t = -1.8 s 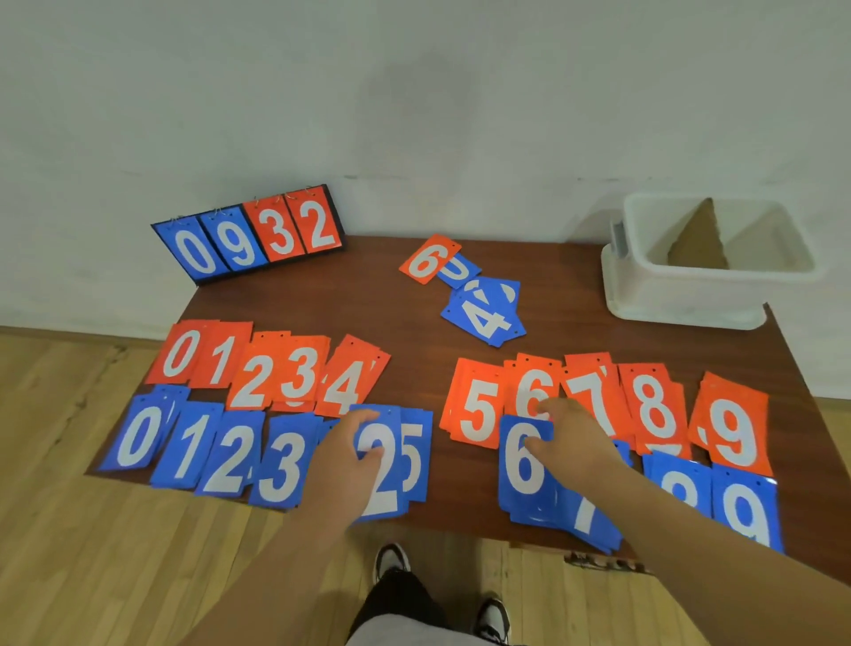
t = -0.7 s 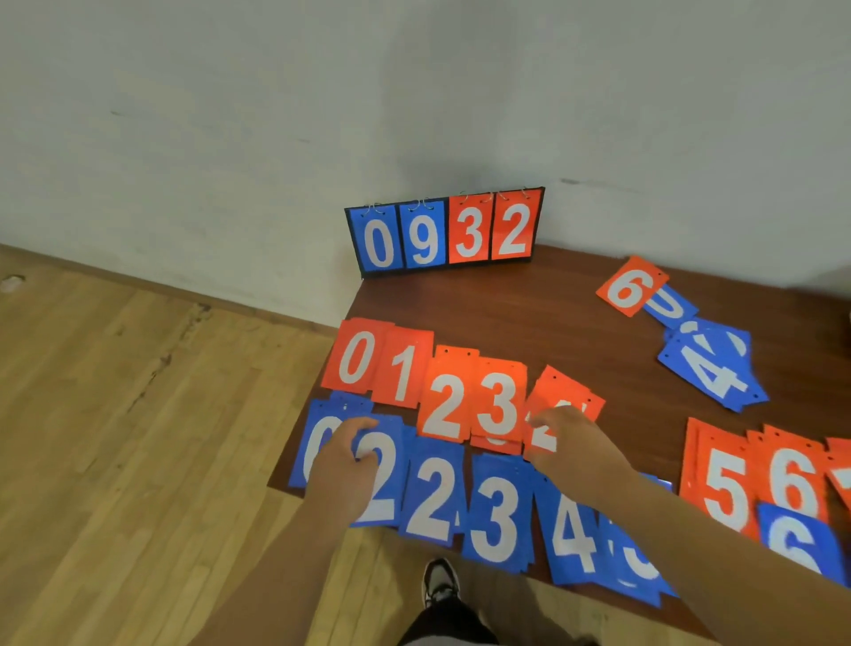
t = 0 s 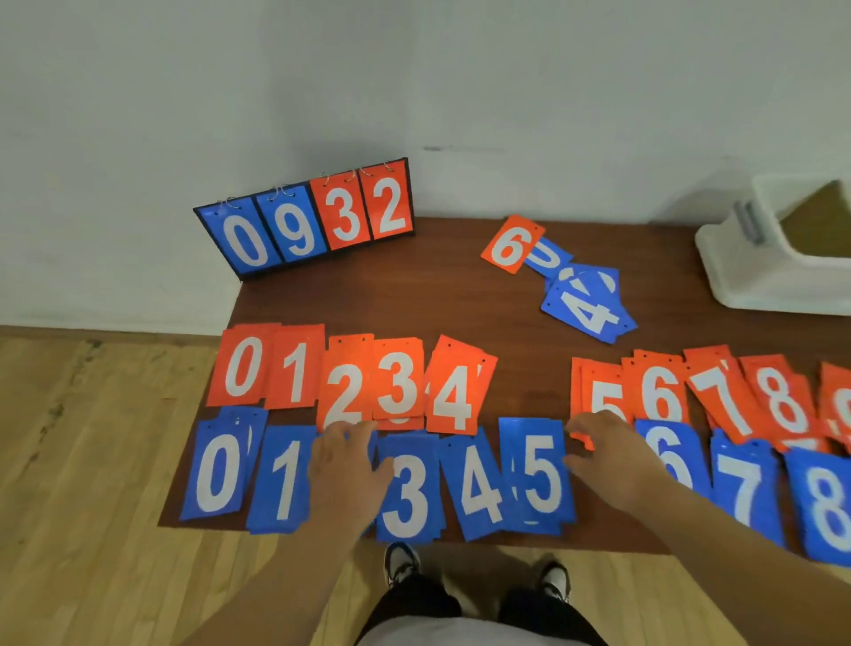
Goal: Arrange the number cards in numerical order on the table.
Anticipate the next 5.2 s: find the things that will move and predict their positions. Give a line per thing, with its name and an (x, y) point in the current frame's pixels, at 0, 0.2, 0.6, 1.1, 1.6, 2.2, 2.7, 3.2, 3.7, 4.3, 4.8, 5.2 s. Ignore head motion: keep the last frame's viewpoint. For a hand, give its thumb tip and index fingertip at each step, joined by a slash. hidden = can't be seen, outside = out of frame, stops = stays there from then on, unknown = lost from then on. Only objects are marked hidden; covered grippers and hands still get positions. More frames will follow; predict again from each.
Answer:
blue 6/9 card: (672, 456) (672, 456) (671, 464) (677, 426) (696, 456) (590, 476) (603, 466) (770, 509) (837, 512) outside hidden hidden
blue 6/9 card: hidden hidden hidden (730, 490) (730, 490) (668, 462) (693, 422) (744, 489) (796, 499) outside outside outside
left hand: (390, 455)/(373, 422) (471, 456)/(451, 420) (573, 474)/(554, 439) (626, 459)/(606, 424) (688, 458)/(660, 419) (581, 477)/(557, 435) (589, 462)/(573, 420) (759, 499)/(759, 447) (779, 476)/(799, 450) (801, 446)/(796, 418) (715, 398)/(698, 358) (591, 344)/(565, 311)
right hand: (566, 459)/(567, 428) (656, 469)/(660, 431) (673, 481)/(672, 414) (706, 417)/(716, 414) (725, 443)/(710, 430) (673, 448)/(675, 419) (721, 400)/(735, 418) (778, 459)/(790, 457) outside outside outside (707, 347)/(702, 325)

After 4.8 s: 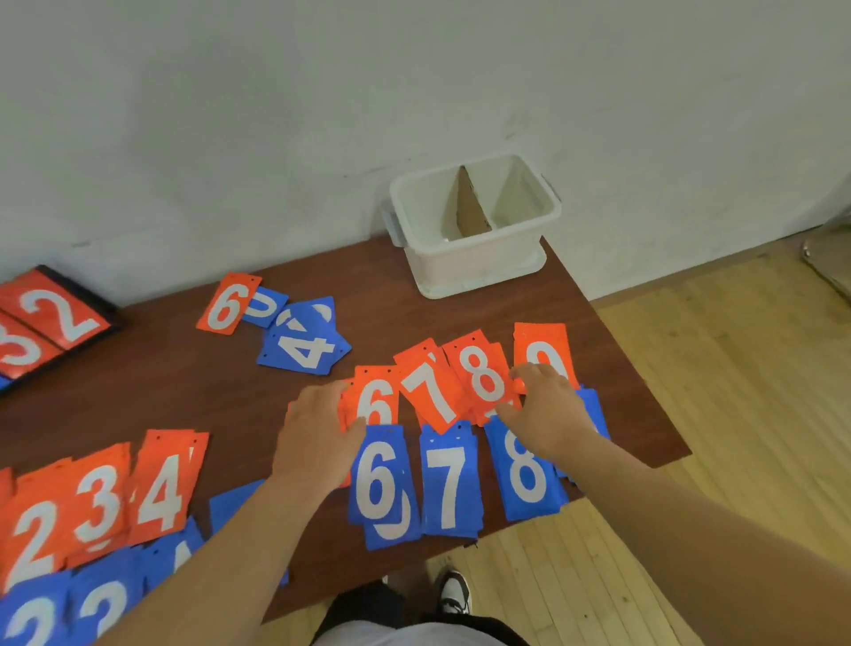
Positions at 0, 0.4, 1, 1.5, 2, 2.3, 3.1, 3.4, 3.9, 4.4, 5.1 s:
red number 6 card: (229, 304) (229, 304) (230, 298) (222, 313) (177, 393) (107, 521) outside (52, 582) (308, 432) (378, 407) (378, 407)
blue number 4 card: (302, 349) (302, 349) (302, 352) (323, 344) (336, 342) (305, 421) (193, 582) (193, 573) stops
left hand: (361, 413)/(345, 378) (249, 399)/(224, 372) (232, 316)/(209, 301) (217, 324)/(203, 303) (167, 411)/(159, 386) (104, 547)/(79, 516) outside (9, 613)/outside (271, 457)/(283, 431) (340, 412)/(335, 395) (223, 339)/(205, 314)
right hand: (499, 401)/(512, 371) (362, 361)/(369, 337) (301, 349)/(323, 317) (325, 337)/(330, 324) (352, 348)/(336, 336) (323, 415)/(306, 416) (184, 588)/(178, 582) (204, 532)/(212, 515) (401, 477)/(404, 463) (431, 402)/(427, 390) (304, 355)/(329, 323)

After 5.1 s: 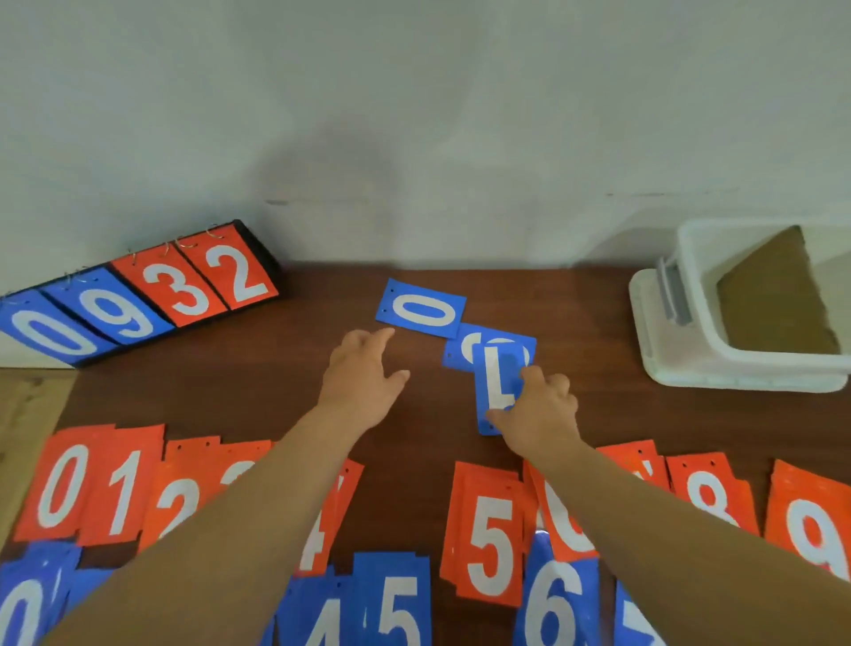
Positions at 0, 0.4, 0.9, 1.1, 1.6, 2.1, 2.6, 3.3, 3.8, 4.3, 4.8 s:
blue number 0 card: (422, 309) (426, 307) (389, 345) (380, 415) outside outside outside (33, 618) (21, 608) stops
blue number 1 card: (500, 384) (499, 385) (489, 385) (507, 391) (564, 598) outside outside (96, 645) stops
left hand: (405, 367)/(388, 326) (415, 311)/(391, 284) (369, 353)/(361, 314) (346, 419)/(339, 363) outside/(268, 630) outside outside outside (51, 550)/(44, 495) (317, 452)/(316, 385) (451, 415)/(435, 367)
right hand: (490, 414)/(524, 376) (491, 414)/(520, 375) (517, 403)/(522, 357) (540, 408)/(543, 379) (626, 550)/(595, 528) outside (91, 590)/(60, 595) (71, 587)/(82, 560) (159, 523)/(180, 488) (461, 512)/(476, 482) (558, 431)/(561, 401)

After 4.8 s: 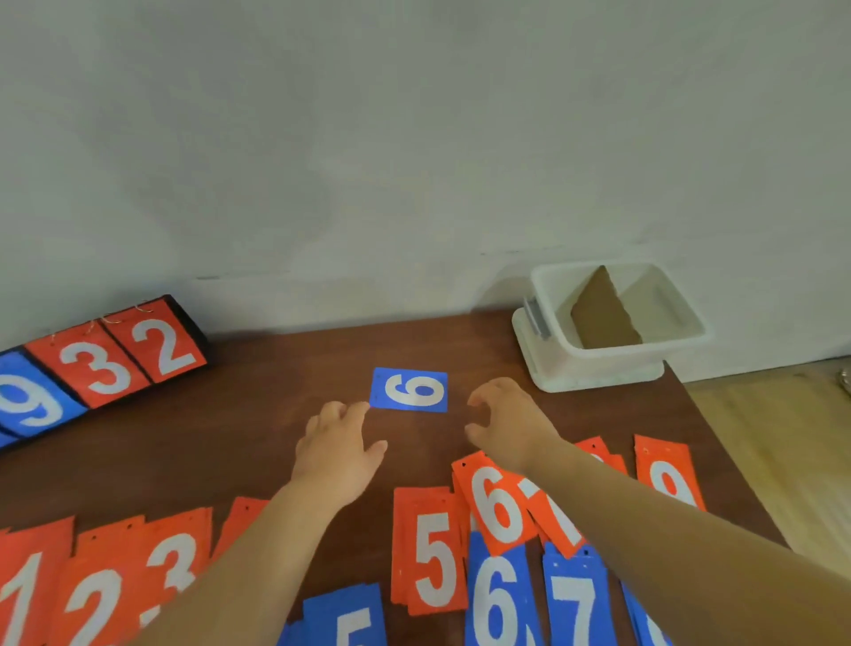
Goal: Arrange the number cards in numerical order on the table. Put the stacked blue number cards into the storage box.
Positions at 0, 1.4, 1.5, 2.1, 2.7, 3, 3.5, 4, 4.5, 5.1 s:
blue number 6 card: (410, 390) (413, 403) (412, 410) (445, 622) (508, 631) (505, 626) stops
left hand: (385, 437)/(366, 400) (392, 410)/(368, 390) (388, 423)/(367, 406) outside/(399, 579) (503, 644)/(486, 575) (501, 624)/(460, 568) outside outside outside outside
right hand: (472, 431)/(471, 408) (442, 402)/(436, 389) (441, 419)/(436, 406) (478, 637)/(472, 620) (576, 625)/(567, 607) (563, 604)/(552, 553) (375, 623)/(367, 549) outside outside outside

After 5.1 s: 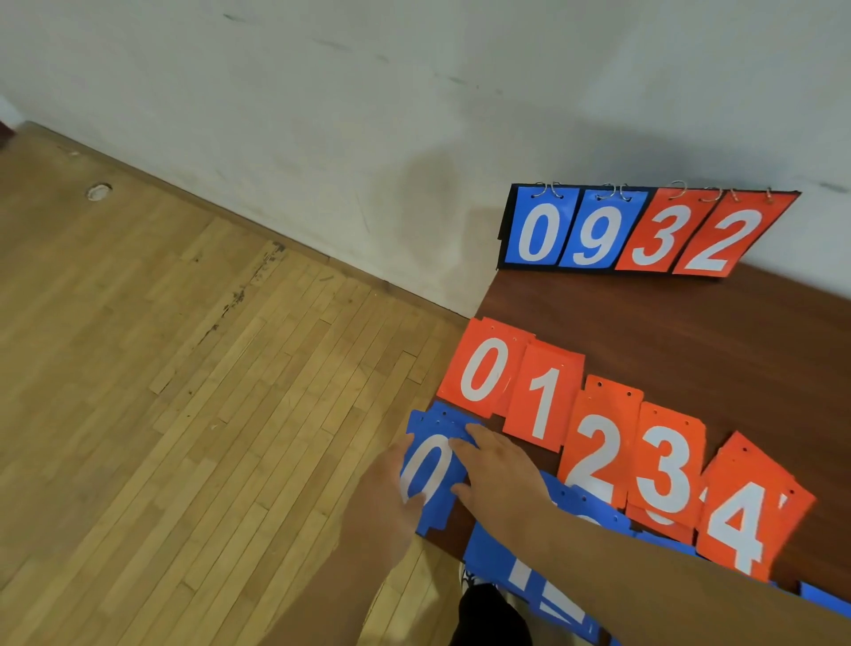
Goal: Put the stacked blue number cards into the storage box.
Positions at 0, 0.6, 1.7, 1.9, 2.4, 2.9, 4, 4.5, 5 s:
blue number 2 card: (569, 591) (569, 591) (569, 591) (569, 591) (569, 591) (569, 591) (569, 591) (575, 551) (561, 569)
blue number 0 card: (429, 468) (435, 471) (492, 460) (595, 473) (675, 558) (671, 555) (822, 587) outside outside
blue number 1 card: (508, 559) (508, 559) (508, 559) (523, 528) (520, 529) (494, 502) hidden hidden hidden
left hand: (422, 486)/(407, 432) (428, 494)/(424, 447) (466, 475)/(455, 437) (529, 523)/(492, 458) (520, 552)/(519, 489) (487, 528)/(492, 459) (664, 530)/(671, 495) (594, 601)/(562, 517) (572, 603)/(551, 532)
right hand: (452, 478)/(452, 428) (478, 482)/(456, 434) (511, 460)/(504, 432) (619, 478)/(611, 447) (698, 564)/(696, 536) (696, 555)/(696, 528) outside outside outside/(838, 645)

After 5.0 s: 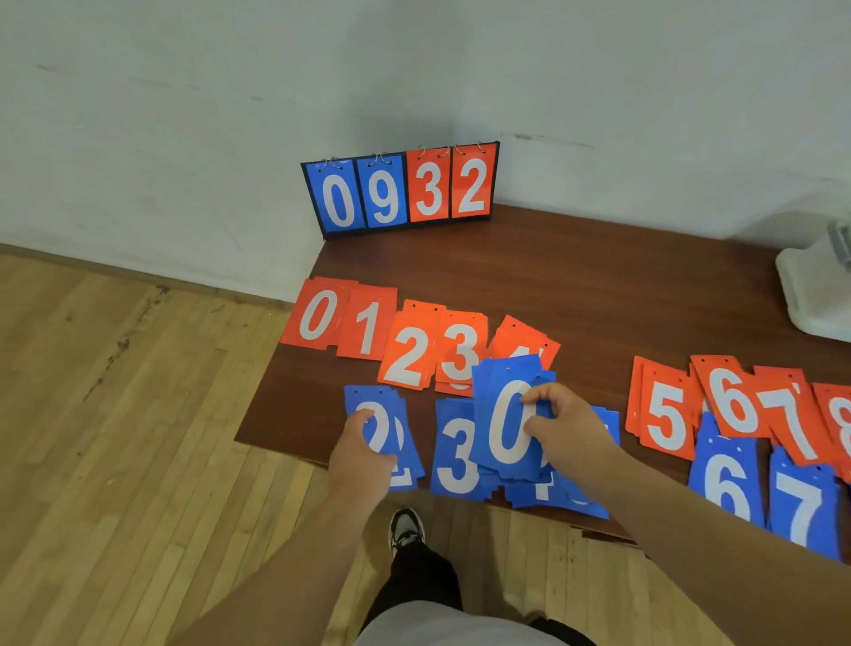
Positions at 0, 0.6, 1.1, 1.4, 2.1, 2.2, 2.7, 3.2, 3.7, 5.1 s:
blue number 2 card: (380, 434) (395, 318) hidden hidden hidden hidden hidden hidden hidden hidden
blue number 4 card: (535, 490) (535, 490) (535, 490) (535, 490) (535, 490) (535, 490) (535, 490) (535, 490) (535, 490) (521, 460)
blue number 0 card: (509, 420) (458, 323) (532, 299) (596, 311) (627, 376) (616, 374) (571, 379) (529, 357) (575, 337) (684, 447)
stack of blue number 3 cards: (460, 452) (460, 452) (460, 452) (460, 452) (470, 444) (469, 444) (468, 437) (442, 377) (526, 323) hidden
left hand: (390, 455)/(372, 412) (395, 338)/(399, 300) (498, 305)/(521, 282) (565, 321)/(574, 288) (485, 454)/(433, 407) (484, 454)/(431, 403) (475, 445)/(431, 380) (432, 363)/(434, 348) (530, 302)/(536, 309) (541, 484)/(526, 449)
right hand: (531, 416)/(523, 400) (475, 333)/(465, 308) (542, 311)/(540, 292) (603, 323)/(602, 302) (635, 382)/(633, 362) (626, 379)/(622, 359) (578, 383)/(575, 364) (537, 360)/(531, 341) (578, 348)/(579, 326) (697, 445)/(688, 427)

